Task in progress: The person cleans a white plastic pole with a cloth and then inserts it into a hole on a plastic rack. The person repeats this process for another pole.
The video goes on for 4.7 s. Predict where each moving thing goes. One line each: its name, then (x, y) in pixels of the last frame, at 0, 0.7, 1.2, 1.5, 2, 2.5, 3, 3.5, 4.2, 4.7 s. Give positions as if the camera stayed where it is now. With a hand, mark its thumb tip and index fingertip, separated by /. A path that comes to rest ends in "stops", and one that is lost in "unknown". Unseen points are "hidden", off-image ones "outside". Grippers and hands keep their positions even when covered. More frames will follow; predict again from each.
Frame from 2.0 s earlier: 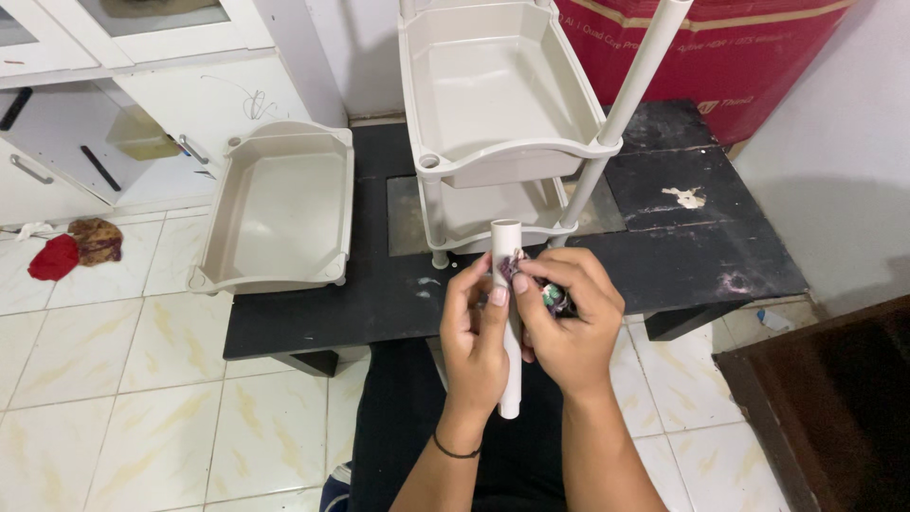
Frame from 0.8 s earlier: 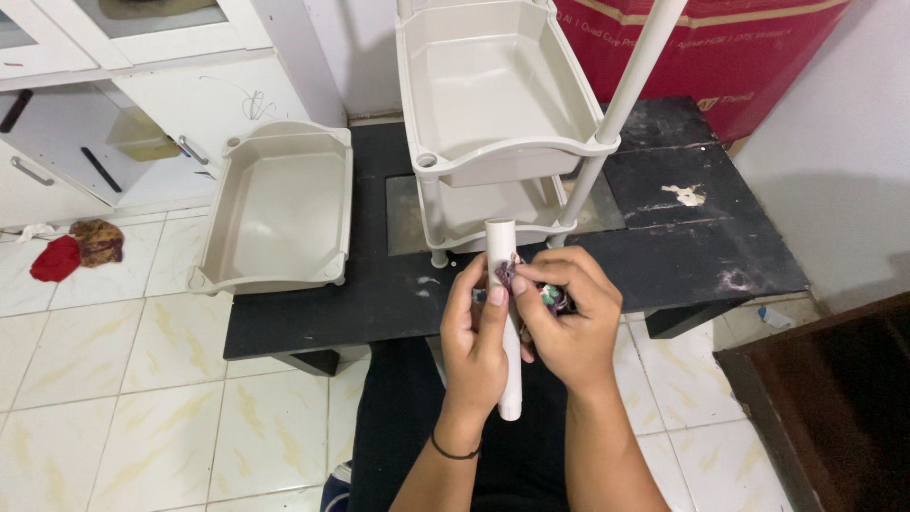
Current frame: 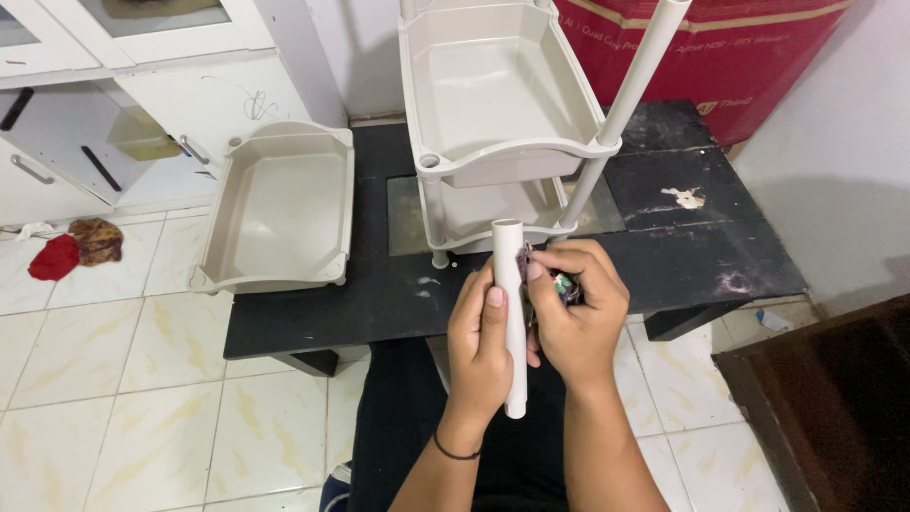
dark patterned cloth: (555, 283) (550, 288) (556, 285) (552, 287) (547, 291) stops
left hand: (494, 289)/(513, 253) (491, 291)/(495, 255) (506, 293)/(505, 261) (505, 292)/(501, 262) (501, 292)/(498, 261) (488, 290)/(492, 261) (485, 286)/(490, 255) (481, 284)/(490, 254) (477, 280)/(500, 255) (476, 277)/(505, 257)
right hand: (533, 265)/(537, 257) (528, 274)/(534, 265) (533, 270)/(540, 258) (529, 275)/(534, 263) (525, 277)/(534, 265) (513, 277)/(525, 266) (519, 275)/(528, 265) (512, 281)/(522, 264) (513, 276)/(521, 261) (516, 274)/(525, 259)

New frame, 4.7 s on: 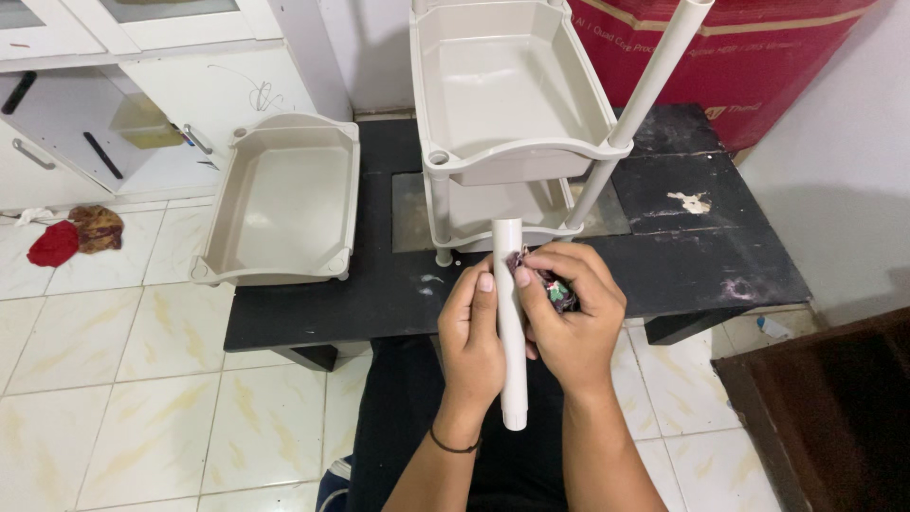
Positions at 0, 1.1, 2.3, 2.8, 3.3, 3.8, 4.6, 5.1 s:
white plastic pole: (512, 324) (513, 305) (514, 287) (538, 261) (556, 251) (544, 241) (526, 259) (525, 273)
dark patterned cloth: (549, 286) (556, 283) (559, 280) (581, 266) (592, 260) (617, 252) (538, 287) (538, 296)
left hand: (484, 274)/(513, 254) (500, 288)/(505, 238) (517, 302)/(513, 236) (525, 300)/(510, 237) (496, 264)/(500, 254) (449, 244)/(479, 263) (427, 253)/(460, 278) (432, 263)/(455, 292)
right hand: (524, 272)/(533, 257) (529, 266)/(539, 254) (536, 261)/(544, 247) (576, 241)/(593, 224) (618, 222)/(639, 217) (603, 234)/(623, 226) (525, 282)/(537, 260) (524, 290)/(537, 271)

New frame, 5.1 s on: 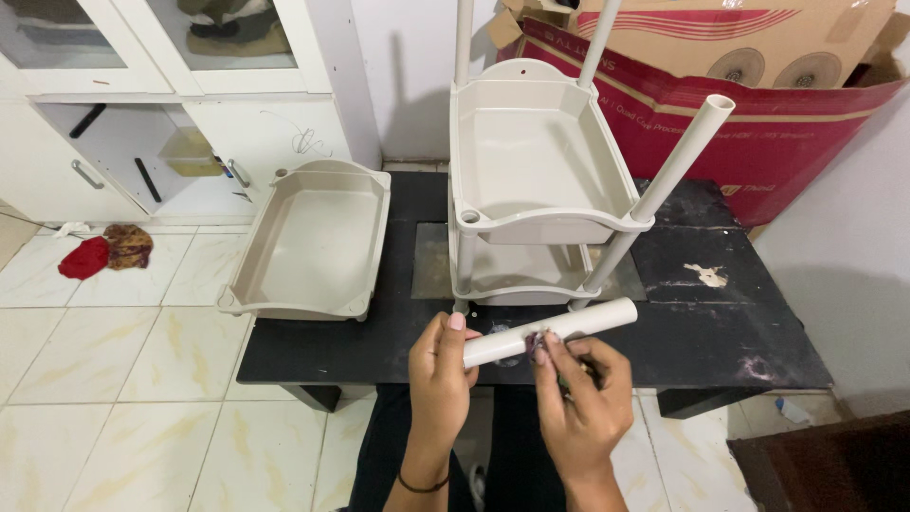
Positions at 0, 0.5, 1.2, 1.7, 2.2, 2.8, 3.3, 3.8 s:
dark patterned cloth: (555, 358) (546, 366) (557, 365) (546, 358) (532, 353) (499, 352) (491, 356) (501, 351)
right hand: (542, 351)/(555, 335) (531, 361)/(544, 344) (543, 359)/(556, 343) (536, 355)/(542, 337) (525, 355)/(531, 337) (499, 368)/(501, 347) (498, 372)/(497, 352) (500, 370)/(504, 354)

